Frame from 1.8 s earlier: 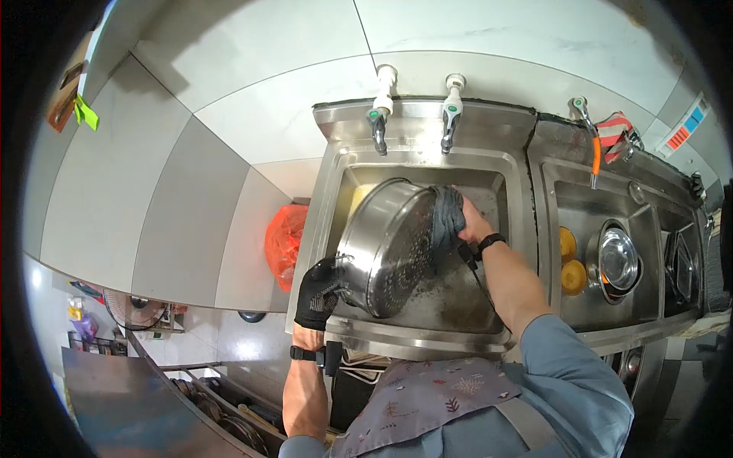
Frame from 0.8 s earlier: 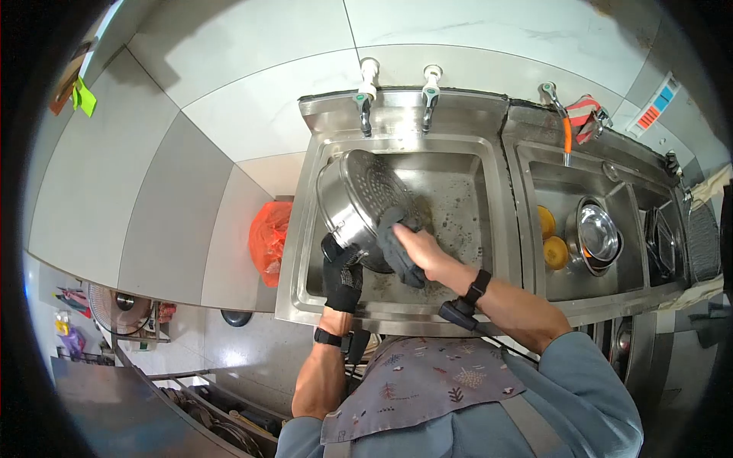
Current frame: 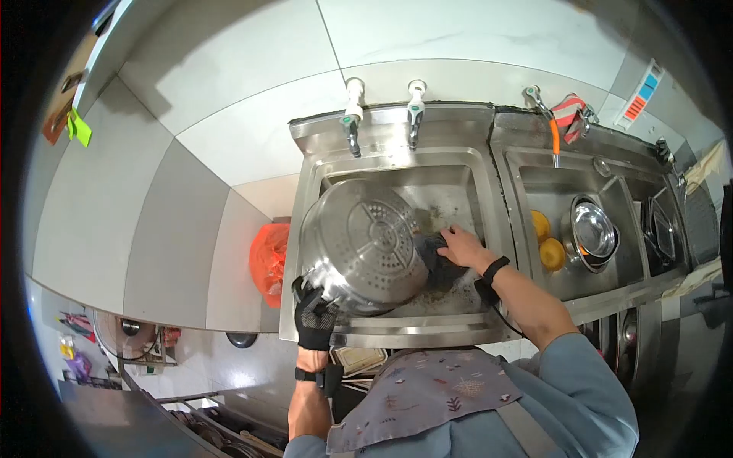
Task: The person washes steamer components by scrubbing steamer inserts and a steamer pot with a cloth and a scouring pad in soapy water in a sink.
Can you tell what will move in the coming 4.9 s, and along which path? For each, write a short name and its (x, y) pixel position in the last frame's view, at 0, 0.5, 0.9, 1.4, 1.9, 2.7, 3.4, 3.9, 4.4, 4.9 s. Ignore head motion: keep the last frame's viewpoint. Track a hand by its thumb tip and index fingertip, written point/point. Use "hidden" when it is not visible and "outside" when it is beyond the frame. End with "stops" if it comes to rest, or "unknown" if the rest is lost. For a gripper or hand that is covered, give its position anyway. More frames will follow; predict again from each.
steel steamer pot with black handles: (364, 245) (365, 253) (382, 241) (403, 243) (441, 248) (481, 276) (582, 288) (640, 321) (639, 345) (632, 354)
left hand: (335, 301)/(325, 284) (317, 309)/(306, 292) unknown
right hand: (438, 248)/(444, 232) (440, 221)/(427, 233) (470, 212)/(457, 215) (504, 211)/(487, 211) (550, 238)/(528, 248) (584, 314)/(570, 294) (632, 366)/(632, 350) (642, 390)/(650, 377) (632, 399)/(639, 391) (625, 379)/(627, 378)

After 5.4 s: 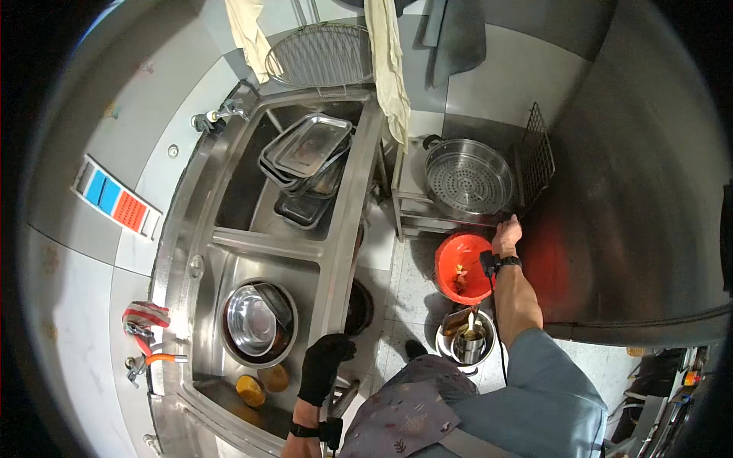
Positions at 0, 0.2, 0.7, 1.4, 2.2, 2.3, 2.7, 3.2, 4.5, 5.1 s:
left hand: (345, 347)/(349, 340) (345, 351)/(347, 343) (302, 425)/(304, 414) outside outside outside outside outside outside outside
right hand: (511, 214)/(507, 212) (482, 230)/(482, 224) (344, 283)/(336, 276) outside (258, 457)/(253, 444) (255, 457)/(250, 444) outside (275, 448)/(264, 439) outside outside

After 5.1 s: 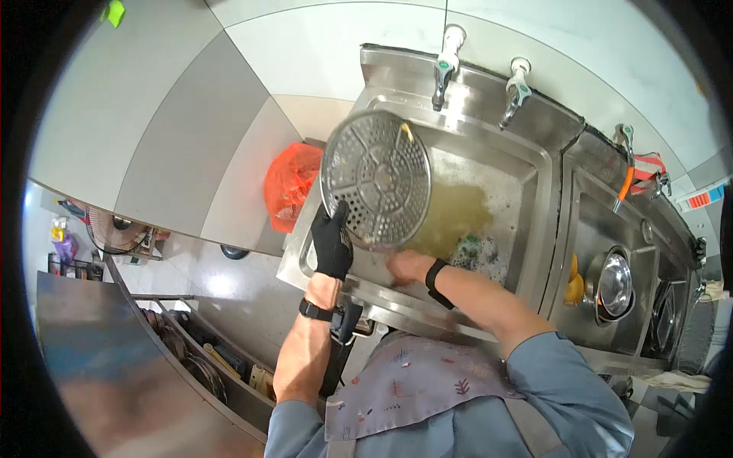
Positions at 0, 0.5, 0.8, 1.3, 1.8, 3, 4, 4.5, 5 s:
flat perforated steel steamer plate: (377, 180) (398, 206) (421, 218) (431, 221) (431, 229) (434, 227) (433, 229) (435, 227) (430, 220)
steel wool scouring pad: hidden (456, 233) (434, 216) (434, 200) (434, 187) (412, 201) (448, 156) (430, 169) (409, 192)
left hand: (345, 203)/(344, 191) (372, 219)/(373, 208) (397, 231)/(400, 216) (411, 235)/(415, 218) (406, 247)/(410, 227) (410, 246)/(419, 227) (402, 225)/(407, 217) (405, 223)/(408, 215) (408, 230)/(410, 221)
right hand: (398, 281)/(392, 264) (466, 232)/(462, 221) (440, 211)/(438, 198) (434, 207)/(431, 191) (437, 196)/(434, 182) (415, 209)/(417, 191) (441, 164)/(445, 150) (434, 184)/(436, 168) (413, 199)/(416, 182)

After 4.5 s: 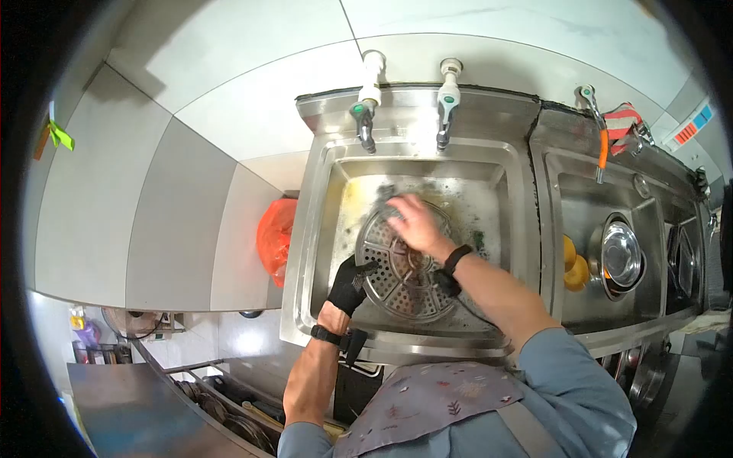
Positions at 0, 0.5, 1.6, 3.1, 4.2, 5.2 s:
flat perforated steel steamer plate: (408, 261) (403, 255) (406, 260) (381, 237) (394, 253) (398, 252)
steel wool scouring pad: (387, 207) (372, 236) (357, 234) (416, 224) (393, 209) (399, 208)
left hand: (376, 266)/(379, 257) (383, 271)/(383, 260) (377, 274)/(379, 263) (350, 259)/(354, 250) (367, 275)/(367, 262) (366, 278)/(365, 265)
right hand: (395, 221)/(393, 205) (377, 242)/(376, 225) (371, 247)/(364, 229) (415, 236)/(415, 222) (392, 214)/(396, 203) (401, 213)/(407, 203)

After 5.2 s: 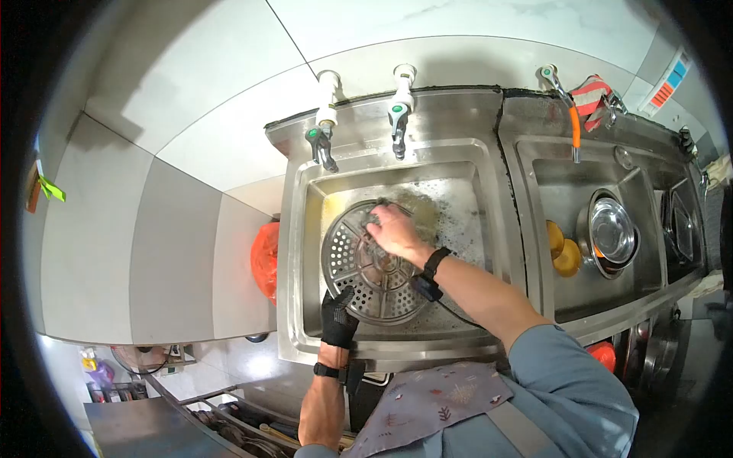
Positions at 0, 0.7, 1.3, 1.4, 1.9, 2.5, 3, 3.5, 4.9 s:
flat perforated steel steamer plate: (378, 262) (385, 267) (397, 272) (399, 273) (397, 279) (397, 284) (399, 281) stops
steel wool scouring pad: (373, 220) (391, 196) (403, 204) (413, 195) (378, 242) (372, 252) (371, 253) (374, 248) (386, 233)
left hand: (349, 292)/(348, 278) (344, 286)/(346, 271) (366, 273)/(368, 268) (368, 275)/(370, 269) (370, 271)/(371, 267) (375, 272)/(374, 267) (375, 272)/(373, 268) (376, 276)/(374, 273) (378, 273)/(375, 267)
right hand: (376, 224)/(381, 213) (385, 205)/(387, 193) (396, 207)/(404, 193) (403, 194)/(413, 181) (379, 251)/(379, 232) (374, 253)/(376, 244) (371, 255)/(370, 243) (381, 248)/(378, 241) (388, 237)/(385, 230)

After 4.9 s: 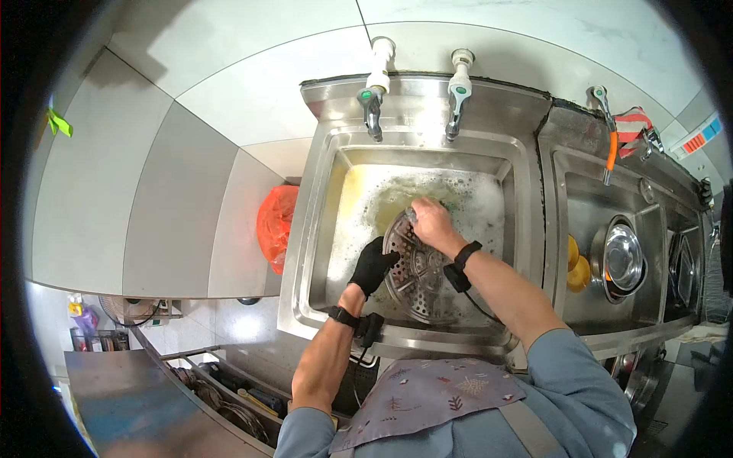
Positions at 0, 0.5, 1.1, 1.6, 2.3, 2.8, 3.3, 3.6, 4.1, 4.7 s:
flat perforated steel steamer plate: (421, 266) (418, 272) (422, 267) (422, 265) (421, 266) (411, 260) (399, 241) (417, 244) (412, 251) (416, 253)
steel wool scouring pad: (412, 215) (393, 243) (412, 218) (449, 212) (417, 217) (436, 211) (423, 208) (369, 236) (380, 234) (382, 236)
left hand: (397, 255)/(395, 248) (398, 256)/(394, 254) (398, 252)/(395, 251) (395, 260)/(394, 252) (395, 262)/(395, 250) (381, 264)/(383, 250) (362, 256)/(362, 239) (379, 256)/(382, 243) (386, 257)/(387, 245) (387, 259)/(389, 248)
right hand: (414, 220)/(413, 212) (406, 244)/(400, 238) (413, 225)/(413, 219) (448, 212)/(447, 205) (420, 221)/(413, 213) (444, 212)/(437, 205) (433, 210)/(424, 198) (379, 237)/(374, 230) (396, 236)/(391, 228) (395, 239)/(390, 230)

